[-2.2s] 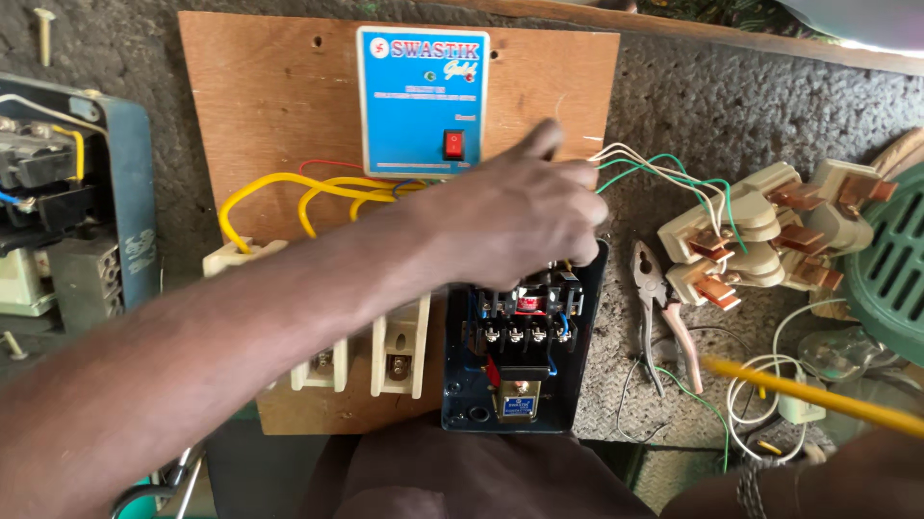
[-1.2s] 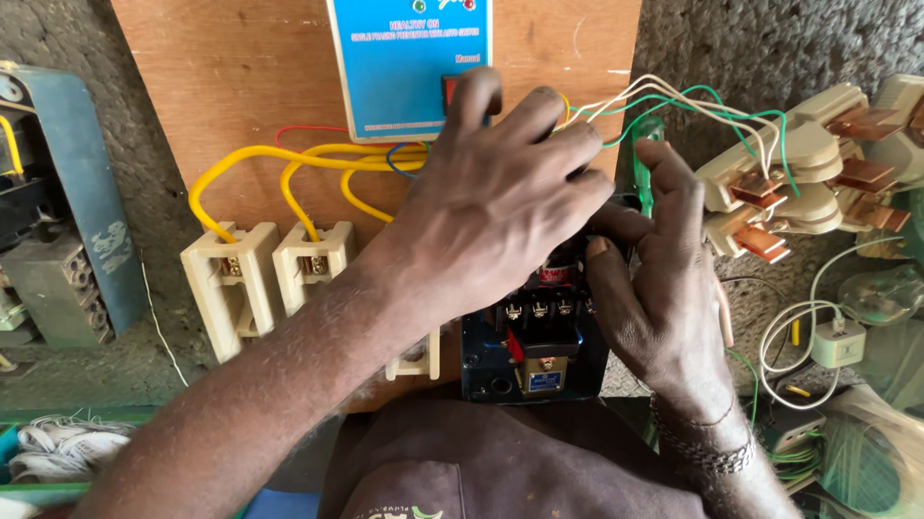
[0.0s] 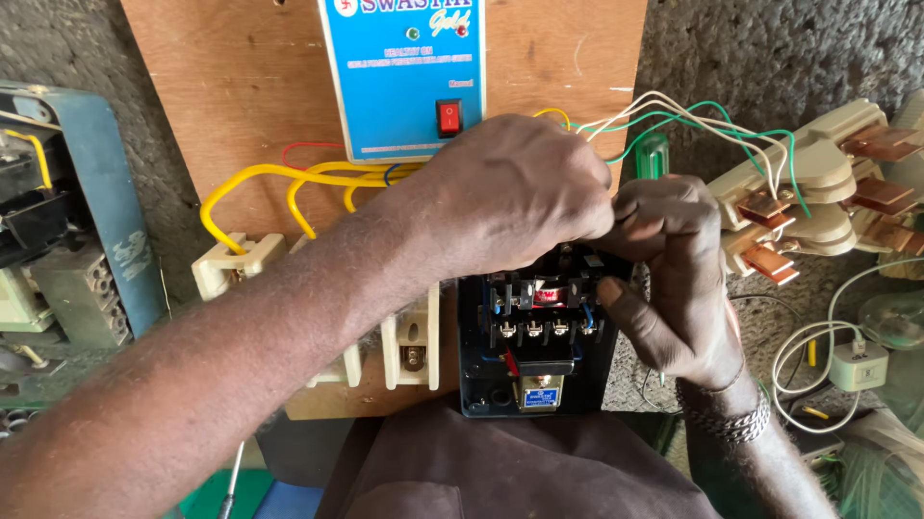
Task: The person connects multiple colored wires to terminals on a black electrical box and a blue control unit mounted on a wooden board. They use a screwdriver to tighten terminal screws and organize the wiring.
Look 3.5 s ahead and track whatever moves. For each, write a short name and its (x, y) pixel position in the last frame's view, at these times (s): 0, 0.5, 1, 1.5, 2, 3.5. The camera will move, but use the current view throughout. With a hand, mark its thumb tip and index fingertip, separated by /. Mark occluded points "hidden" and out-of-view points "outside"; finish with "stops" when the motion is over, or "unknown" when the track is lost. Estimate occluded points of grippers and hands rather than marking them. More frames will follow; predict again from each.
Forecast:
thin yellow wire: (552, 114) (552, 116) (558, 116) (551, 116) (560, 125) (611, 120)
left hand: (572, 208)/(561, 226) (556, 222)/(527, 233) (569, 216)/(511, 240) (564, 222)/(510, 236) (554, 225)/(509, 240) (601, 231)/(541, 232)
right hand: (604, 285)/(634, 220) (602, 305)/(621, 220) (616, 313)/(649, 206) (588, 320)/(628, 215) (664, 287)/(726, 229) unknown

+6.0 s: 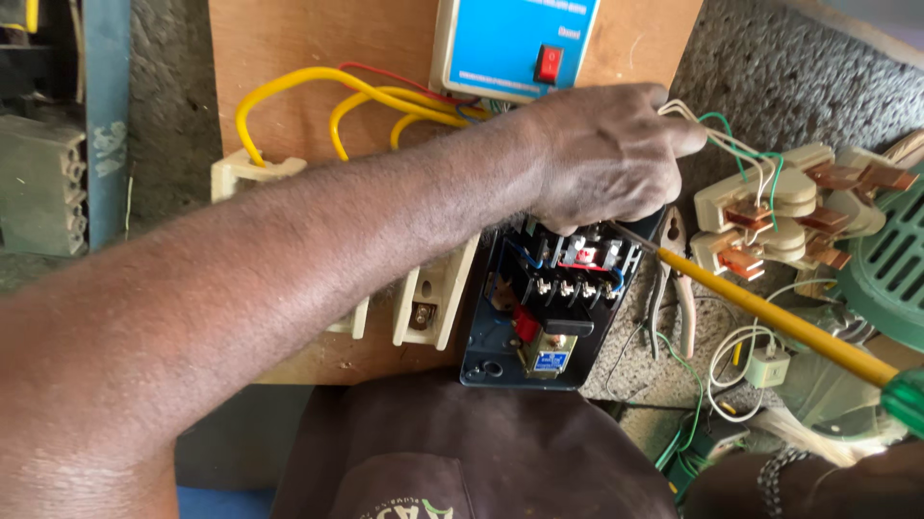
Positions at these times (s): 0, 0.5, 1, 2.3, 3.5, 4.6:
yellow screwdriver with green handle: hidden (786, 346) (755, 351) (778, 296) (748, 324) (748, 326)
left hand: (602, 210)/(586, 186) (605, 197)/(592, 182) (601, 195)/(591, 186) (621, 206)/(606, 187) (593, 216)/(601, 190) (614, 193)/(595, 188)

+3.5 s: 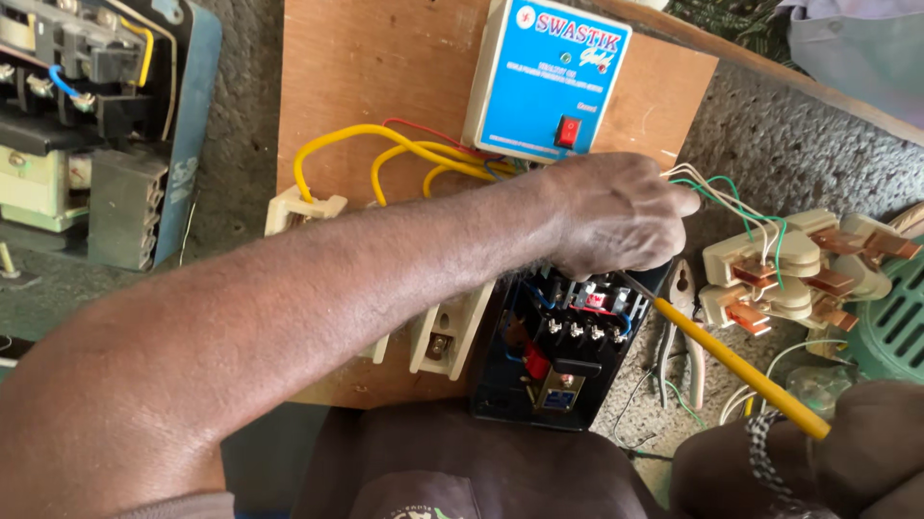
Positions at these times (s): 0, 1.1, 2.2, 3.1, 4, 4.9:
yellow screwdriver with green handle: (754, 379) (738, 380) (752, 368) (655, 305) hidden hidden
thin yellow wire: hidden (609, 154) hidden (633, 266) (651, 185) (651, 185)
left hand: (606, 264)/(614, 240) (626, 243)/(608, 238) (605, 249)/(611, 226) (646, 233)/(606, 236) (520, 172)/(547, 171) (468, 164)/(448, 183)
right hand: outside outside (834, 489)/outside (646, 292)/(660, 281) (623, 283)/(632, 260) (613, 293)/(607, 249)

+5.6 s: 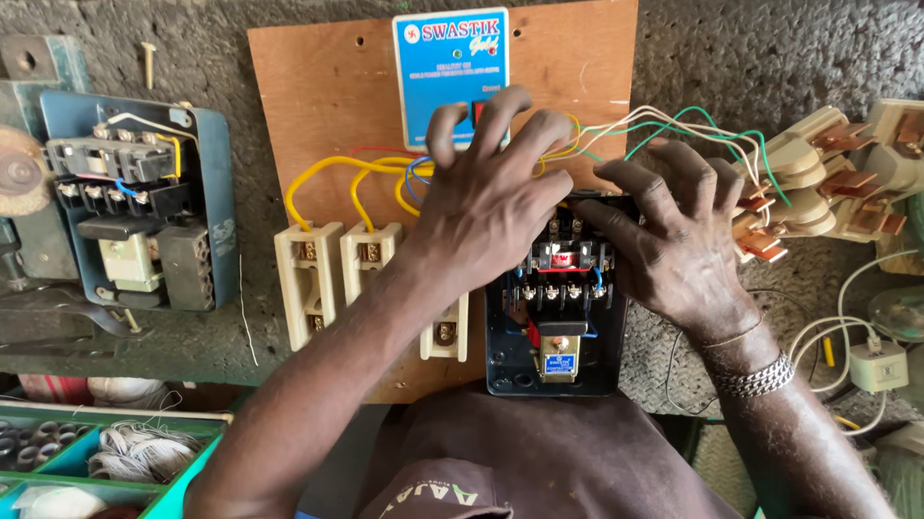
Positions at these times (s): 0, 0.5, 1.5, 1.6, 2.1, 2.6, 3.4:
left hand: (541, 189)/(536, 205) (554, 186)/(546, 184) (492, 175)/(505, 169) (494, 165)/(503, 166) (511, 167)/(521, 151) (533, 143)/(526, 143) (514, 160)/(486, 185)
right hand: (604, 241)/(579, 205) (610, 242)/(580, 204) (617, 205)/(586, 171) (591, 204)/(566, 179) (578, 204)/(540, 185) (571, 202)/(541, 186) (585, 223)/(545, 185)

